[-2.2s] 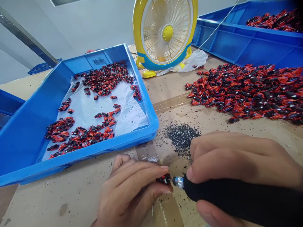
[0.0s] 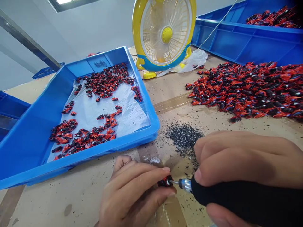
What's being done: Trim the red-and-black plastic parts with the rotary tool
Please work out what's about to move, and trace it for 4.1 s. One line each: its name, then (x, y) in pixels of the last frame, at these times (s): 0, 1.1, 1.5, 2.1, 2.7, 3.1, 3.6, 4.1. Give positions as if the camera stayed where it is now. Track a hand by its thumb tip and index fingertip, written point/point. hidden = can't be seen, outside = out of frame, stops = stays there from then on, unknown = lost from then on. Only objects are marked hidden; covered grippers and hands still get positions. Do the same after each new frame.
black handheld rotary tool: hidden (255, 206) (256, 202) hidden (250, 208) hidden hidden (248, 203)
left hand: (167, 184)/(167, 174) (164, 189)/(164, 177) (165, 190)/(162, 175) (164, 188)/(163, 173) (170, 189)/(167, 176) (171, 192)/(170, 177) (170, 187)/(168, 174) (172, 185)/(171, 173)

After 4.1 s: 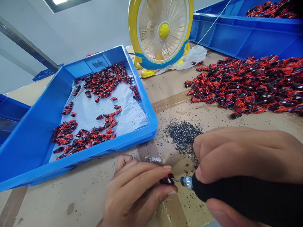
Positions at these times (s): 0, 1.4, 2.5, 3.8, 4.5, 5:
black handheld rotary tool: (246, 199) (246, 198) hidden (254, 183) (250, 190) (249, 188)
small red-and-black plastic part: (167, 179) (169, 180) (159, 171) (160, 173) (163, 175) (165, 177)
left hand: (172, 182)/(170, 171) (175, 188)/(171, 175) (159, 176)/(160, 166) (165, 172)/(165, 168) (168, 173)/(166, 169) (171, 177)/(167, 170)
right hand: (206, 190)/(208, 189) (214, 184)/(209, 188) unknown

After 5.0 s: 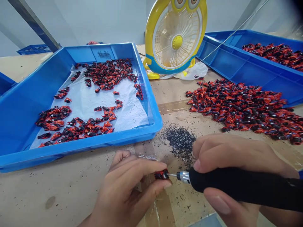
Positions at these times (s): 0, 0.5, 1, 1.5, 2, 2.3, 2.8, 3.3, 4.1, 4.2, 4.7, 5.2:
black handheld rotary tool: (241, 185) (240, 187) (236, 186) (233, 178) (230, 180) (231, 179) (230, 175) (238, 173) (241, 166) (241, 166) (241, 165) (239, 165)
small red-and-black plastic part: (162, 175) (161, 174) (160, 173) (159, 171) (160, 170) (159, 170) (159, 170) (158, 171) (158, 171) (158, 170) (157, 168) (157, 167)
left hand: (167, 176)/(164, 169) (167, 175)/(164, 169) (165, 174)/(163, 167) (165, 173)/(163, 166) (167, 173)/(164, 166) (164, 173)/(163, 166) (165, 173)/(164, 166) (162, 174)/(161, 164) (163, 173)/(163, 165) (161, 173)/(160, 166) (162, 171)/(156, 166) (161, 169)/(158, 164)
right hand: (199, 189)/(203, 176) (192, 185)/(196, 174) (189, 184)/(195, 176) (195, 177)/(197, 165) (188, 183)/(194, 170) (182, 207)/(192, 172) (191, 178)/(192, 168) (183, 206)/(195, 168) (228, 177)/(211, 160) (233, 176)/(215, 159) (225, 173)/(209, 158) (208, 201)/(211, 166)

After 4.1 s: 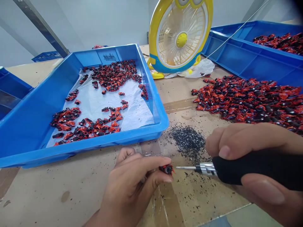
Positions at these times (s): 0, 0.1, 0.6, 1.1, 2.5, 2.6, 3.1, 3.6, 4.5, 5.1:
black handheld rotary tool: (256, 165) (256, 164) (257, 164) (253, 164) (250, 178) (248, 179) (242, 181) (241, 181) (252, 175) (252, 183)
left hand: (171, 172)/(170, 164) (169, 171)/(168, 164) (170, 169)/(163, 164) (168, 167)/(165, 163) (166, 168)/(171, 163) (166, 168)/(171, 163) (170, 169)/(174, 164) (170, 169)/(174, 165) (168, 166)/(171, 162) (166, 166)/(170, 164)
right hand: (242, 176)/(222, 159) (248, 175)/(226, 157) (238, 172)/(220, 157) (220, 200)/(222, 165) (200, 175)/(204, 169) (200, 174)/(204, 167) (190, 189)/(203, 173) (198, 178)/(203, 171) (215, 183)/(219, 173) (208, 174)/(213, 170)

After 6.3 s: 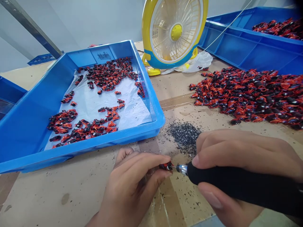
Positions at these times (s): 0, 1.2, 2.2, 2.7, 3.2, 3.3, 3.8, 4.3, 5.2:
right hand: (196, 174)/(198, 169) (193, 168)/(199, 168) (195, 171)/(200, 169) (191, 172)/(198, 172) (194, 171)/(200, 172) (194, 170)/(203, 174) (199, 177)/(207, 177) (195, 173)/(204, 172) (192, 175)/(201, 171)

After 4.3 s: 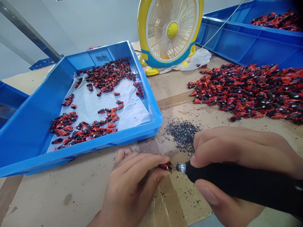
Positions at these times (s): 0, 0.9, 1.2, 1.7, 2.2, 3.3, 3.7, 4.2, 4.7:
black handheld rotary tool: (239, 181) (240, 179) (239, 180) (244, 177) (253, 170) (257, 171) (263, 171) hidden (259, 165)
small red-and-black plastic part: (165, 166) (165, 166) (165, 167) (162, 163) (158, 163) (163, 166) (162, 165) stops
left hand: (164, 164)/(168, 163) (162, 165)/(168, 165) (163, 165)/(168, 163) (159, 163)/(163, 160) (156, 162)/(160, 156) (164, 165)/(163, 164) (162, 166)/(162, 162) (160, 165)/(159, 162) (154, 163)/(158, 160)
right hand: (191, 172)/(200, 170) (189, 174)/(197, 170) (191, 169)/(199, 169) (192, 179)/(198, 173) (202, 171)/(209, 161) (205, 175)/(214, 163) (205, 179)/(209, 166) unknown

